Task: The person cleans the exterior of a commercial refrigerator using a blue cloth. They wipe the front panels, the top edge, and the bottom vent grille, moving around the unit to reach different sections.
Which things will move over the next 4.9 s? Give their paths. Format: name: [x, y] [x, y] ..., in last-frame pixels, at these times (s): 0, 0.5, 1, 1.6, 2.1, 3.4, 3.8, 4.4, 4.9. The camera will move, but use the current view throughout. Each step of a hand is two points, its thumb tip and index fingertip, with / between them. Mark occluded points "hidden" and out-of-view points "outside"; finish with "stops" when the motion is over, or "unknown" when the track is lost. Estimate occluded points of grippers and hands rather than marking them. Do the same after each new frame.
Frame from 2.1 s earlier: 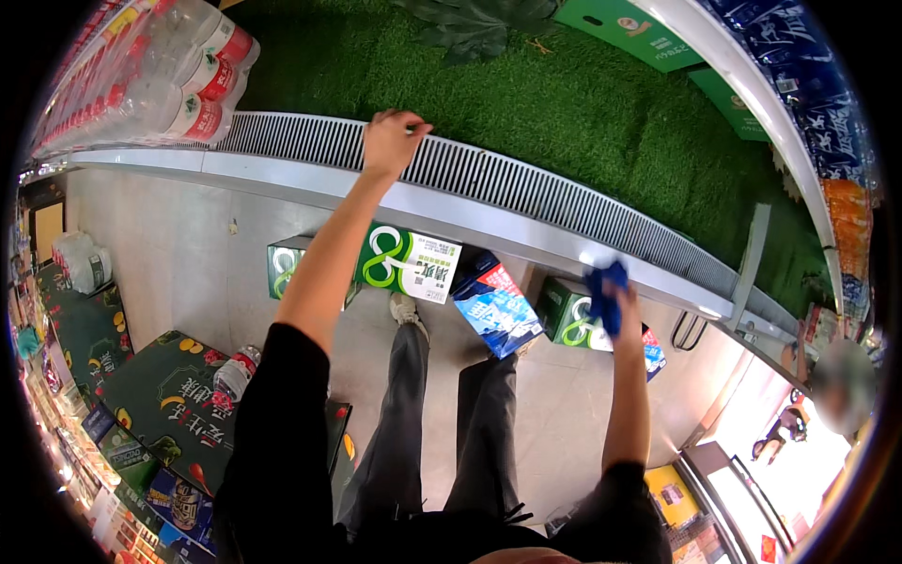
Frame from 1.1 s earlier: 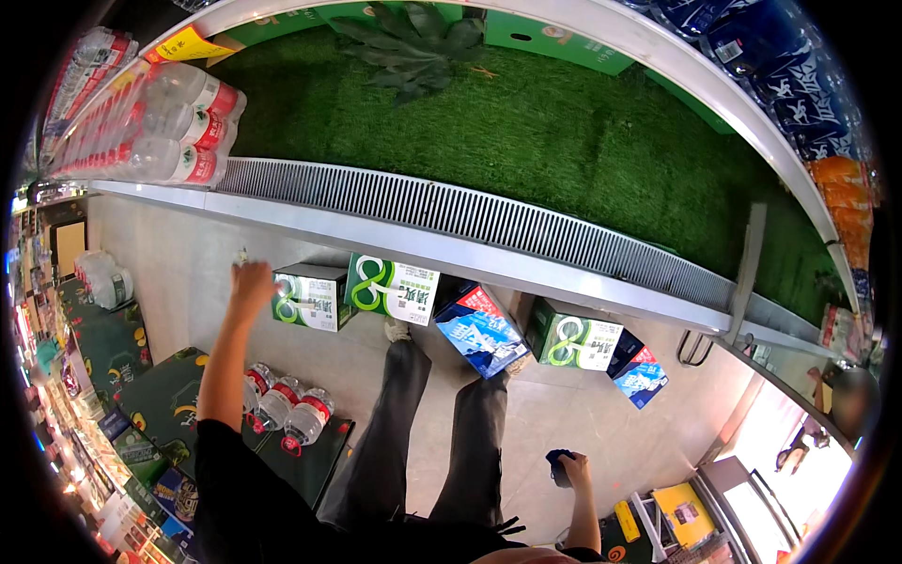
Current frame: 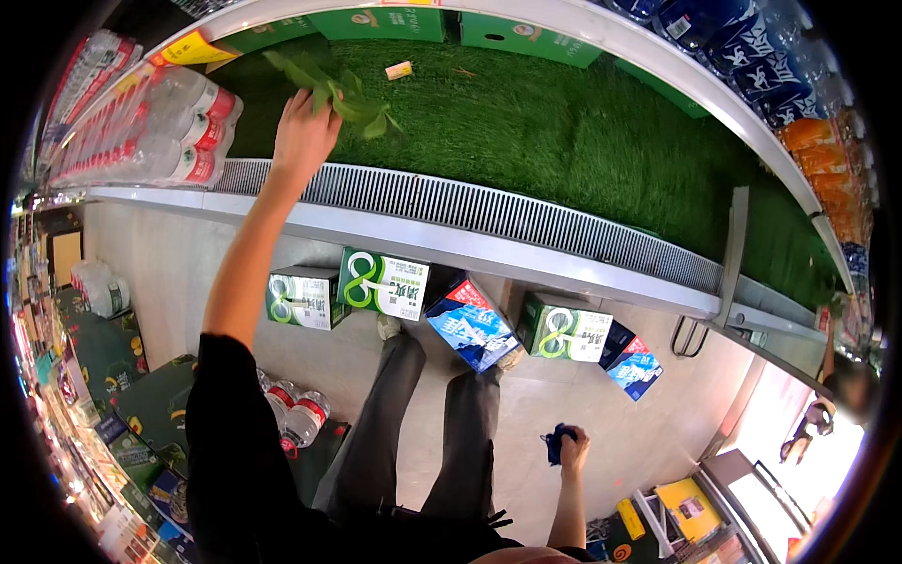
blue cloth: [558, 443] [498, 384] [495, 441] [524, 474] [561, 404] [528, 224] [531, 227] stops
green artificial leaf: [338, 96] [443, 287] [454, 363] [416, 429] [384, 394] stops
left hand: [335, 114]/[337, 94] [446, 346]/[452, 319] [423, 445]/[378, 435] [412, 456]/[411, 453] [431, 446]/[427, 444] [443, 98]/[441, 95] [306, 330]/[300, 320] [401, 77]/[387, 71] [400, 75]/[385, 69]
right hand: [564, 435]/[563, 428] [482, 359]/[496, 309] [489, 413]/[486, 396] [511, 458]/[512, 459] [556, 382]/[560, 379] [513, 230]/[526, 214] stops

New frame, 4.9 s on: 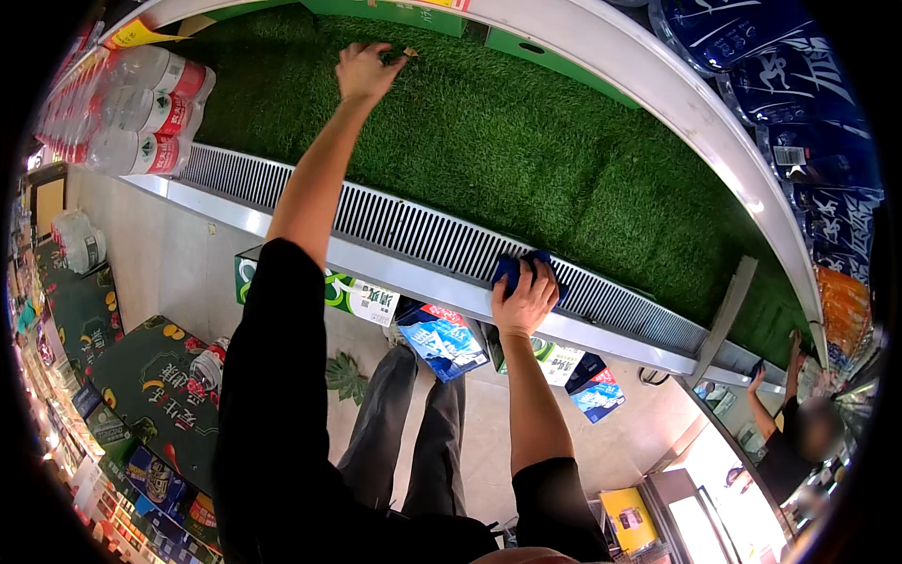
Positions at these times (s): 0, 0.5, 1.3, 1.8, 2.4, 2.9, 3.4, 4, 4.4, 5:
small yellow and white price tag: [407, 54] [368, 97] stops
left hand: [399, 60]/[383, 49] [303, 208]/[301, 202] [411, 99]/[405, 93] [409, 102]/[402, 100] [286, 369]/[277, 367] [471, 177]/[466, 172] [477, 178]/[474, 175] [485, 178]/[466, 180] [439, 190]/[433, 191] [414, 291]/[405, 267]
right hand: [507, 277]/[525, 260] [507, 276]/[524, 260] [504, 275]/[522, 258] [504, 275]/[522, 259] [506, 272]/[522, 257] [503, 272]/[521, 257] [498, 271]/[517, 256] [498, 271]/[517, 256] [496, 272]/[515, 257] [501, 299]/[513, 283]

